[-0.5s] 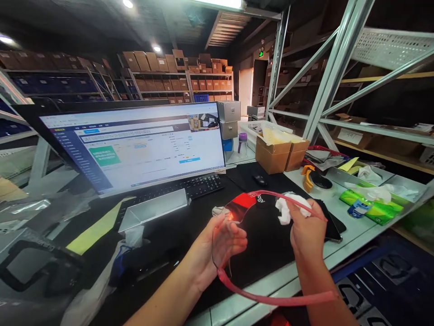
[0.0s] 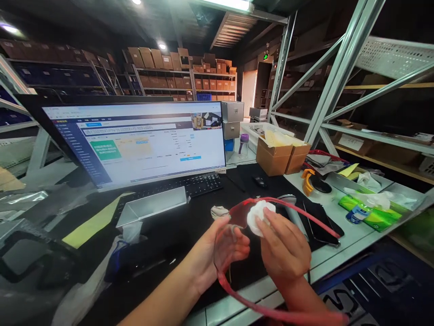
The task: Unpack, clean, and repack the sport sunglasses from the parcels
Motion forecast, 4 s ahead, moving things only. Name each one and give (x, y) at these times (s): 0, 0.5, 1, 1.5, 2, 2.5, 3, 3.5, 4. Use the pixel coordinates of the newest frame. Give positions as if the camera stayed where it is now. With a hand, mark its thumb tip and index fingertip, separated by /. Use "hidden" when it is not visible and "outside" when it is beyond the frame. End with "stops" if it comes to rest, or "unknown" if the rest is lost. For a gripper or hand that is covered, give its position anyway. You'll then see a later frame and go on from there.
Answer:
red sport sunglasses: (229, 234) (228, 229) (231, 238) (230, 230) (226, 232) (228, 225) (228, 234) (215, 229) (219, 199)
white wet wipe: (259, 216) (230, 211) (241, 224) (262, 211) (233, 216) (251, 225) (246, 211) (245, 226) (270, 238)
left hand: (232, 216)/(241, 236) (233, 216)/(237, 234) (239, 221)/(247, 237) (235, 216)/(242, 236) (231, 215)/(235, 234) (234, 215)/(238, 232) (234, 217)/(238, 233) (221, 213)/(230, 234) (219, 223)/(214, 227)
right hand: (265, 230)/(254, 221) (243, 220)/(229, 215) (247, 229)/(239, 226) (269, 227)/(261, 219) (242, 225)/(228, 224) (259, 228)/(246, 227) (251, 225)/(242, 219) (251, 231)/(238, 228) (269, 237)/(267, 225)

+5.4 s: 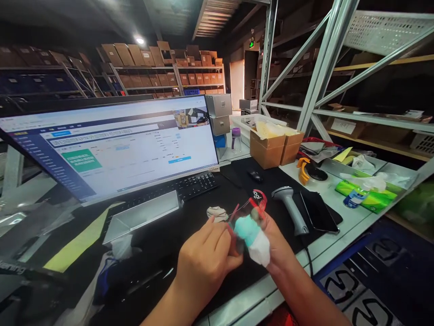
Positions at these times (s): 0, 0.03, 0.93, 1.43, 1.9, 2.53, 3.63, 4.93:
white wet wipe: (255, 240) (256, 237) (261, 222) (262, 219) (267, 237) (255, 231) (287, 204) (252, 215)
left hand: (233, 238)/(232, 244) (233, 238)/(232, 244) (236, 241)/(235, 245) (237, 239)/(235, 244) (231, 232)/(229, 238) (243, 250)/(242, 240) (236, 237)/(232, 242) (241, 238)/(234, 235)
right hand: (246, 232)/(251, 217) (247, 230)/(252, 216) (255, 207)/(256, 210) (258, 207)/(259, 207) (261, 226)/(268, 223) (257, 236)/(248, 227) (281, 198)/(285, 190) (249, 210)/(251, 203)

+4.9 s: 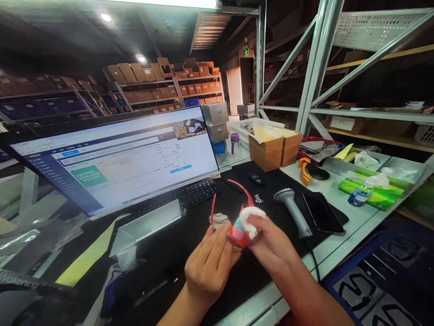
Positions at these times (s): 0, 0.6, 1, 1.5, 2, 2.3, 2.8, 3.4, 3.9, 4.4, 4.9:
red sport sunglasses: (237, 234) (233, 230) (236, 221) (236, 220) (235, 222) (236, 227) (236, 231) (237, 229) (227, 232) (233, 263) (239, 196)
white wet wipe: (250, 220) (245, 222) (241, 234) (237, 238) (247, 231) (257, 220) (257, 221) (256, 230) (295, 220) (260, 259) (250, 224)
left hand: (240, 244)/(233, 241) (238, 244)/(229, 238) (235, 242)/(226, 234) (234, 244)/(225, 235) (234, 244)/(227, 235) (235, 245)/(228, 243) (237, 250)/(226, 244) (236, 249)/(229, 242) (204, 245)/(214, 243) (216, 260)/(225, 261) (220, 243)/(225, 230)
right hand: (246, 216)/(249, 208) (242, 219)/(243, 208) (230, 242)/(239, 213) (226, 247)/(239, 214) (235, 238)/(247, 216) (248, 224)/(259, 206) (249, 225)/(265, 220) (246, 234)/(265, 231) (281, 223)/(306, 223) (251, 263)/(268, 239) (239, 230)/(262, 227)

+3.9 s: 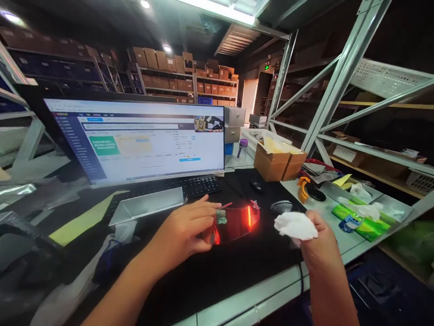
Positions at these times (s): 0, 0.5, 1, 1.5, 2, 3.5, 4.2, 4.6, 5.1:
red sport sunglasses: (234, 223) (234, 251) (251, 193) (237, 201) (250, 214) (251, 215) (248, 216) (244, 209) (251, 210)
white wet wipe: (296, 225) (261, 252) (258, 219) (247, 237) (265, 233) (266, 221) (266, 218) (256, 228) (244, 242)
left hand: (211, 230)/(221, 230) (217, 247)/(227, 249) (228, 230)/(233, 220) (240, 244)/(250, 239) (245, 250)/(247, 256) (244, 246)/(246, 250) (244, 245)/(243, 253) (241, 238)/(237, 252) (241, 235)/(239, 251)
right hand: (283, 226)/(304, 231) (252, 254)/(270, 236) (249, 221)/(267, 225) (239, 239)/(266, 242) (258, 235)/(277, 233) (260, 218)/(268, 220) (263, 213)/(269, 213) (247, 227)/(262, 229) (235, 242)/(257, 257)

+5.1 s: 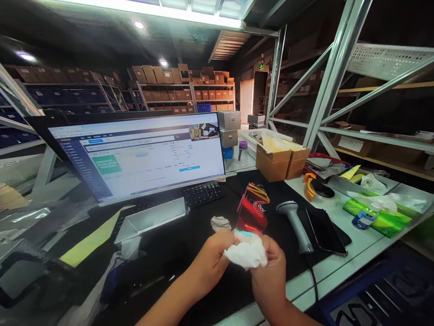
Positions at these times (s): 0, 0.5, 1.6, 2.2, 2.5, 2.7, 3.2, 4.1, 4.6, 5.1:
red sport sunglasses: (251, 217) (242, 211) (237, 234) (242, 234) (240, 243) (237, 242) (241, 257) (215, 221) (201, 210) (194, 208)
white wet wipe: (246, 252) (247, 253) (245, 259) (246, 255) (261, 230) (260, 234) (286, 209) (315, 181) (326, 185) (328, 213)
left hand: (241, 246)/(242, 262) (235, 253)/(220, 205) (234, 250)/(229, 219) (231, 250)/(238, 222) (221, 249)/(242, 225) (215, 247)/(237, 226) (214, 262)/(244, 242) (201, 227)/(207, 204) (188, 219)/(194, 199) (179, 216)/(187, 195)
right hand: (236, 253)/(261, 267) (250, 250)/(264, 269) (236, 261)/(260, 274) (238, 254)/(264, 262) (257, 234)/(271, 229) (253, 237)/(272, 233) unknown

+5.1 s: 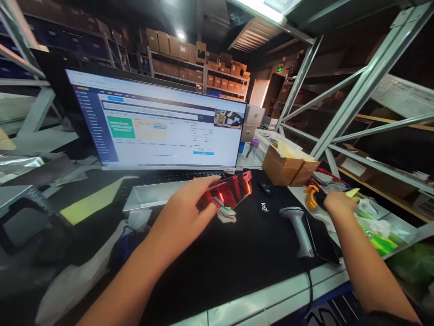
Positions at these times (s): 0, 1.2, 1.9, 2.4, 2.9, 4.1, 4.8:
red sport sunglasses: (227, 192) (199, 178) (228, 185) (221, 185) (227, 191) (215, 193) (219, 184)
light grey lens cloth: (227, 215) (230, 174) (246, 203) (237, 198) (252, 201) (233, 168) (240, 167)
left hand: (214, 197)/(220, 178) (196, 184)/(195, 163) (225, 199)/(228, 178) (217, 199)/(214, 173) (210, 206)/(225, 180) (207, 202)/(223, 176) (204, 195)/(216, 170)
right hand: (316, 188)/(318, 186) (247, 168)/(234, 167) (240, 183)/(247, 184) (224, 199)/(241, 203) (254, 173)/(258, 177) (225, 194)/(213, 187) (241, 175)/(236, 165)

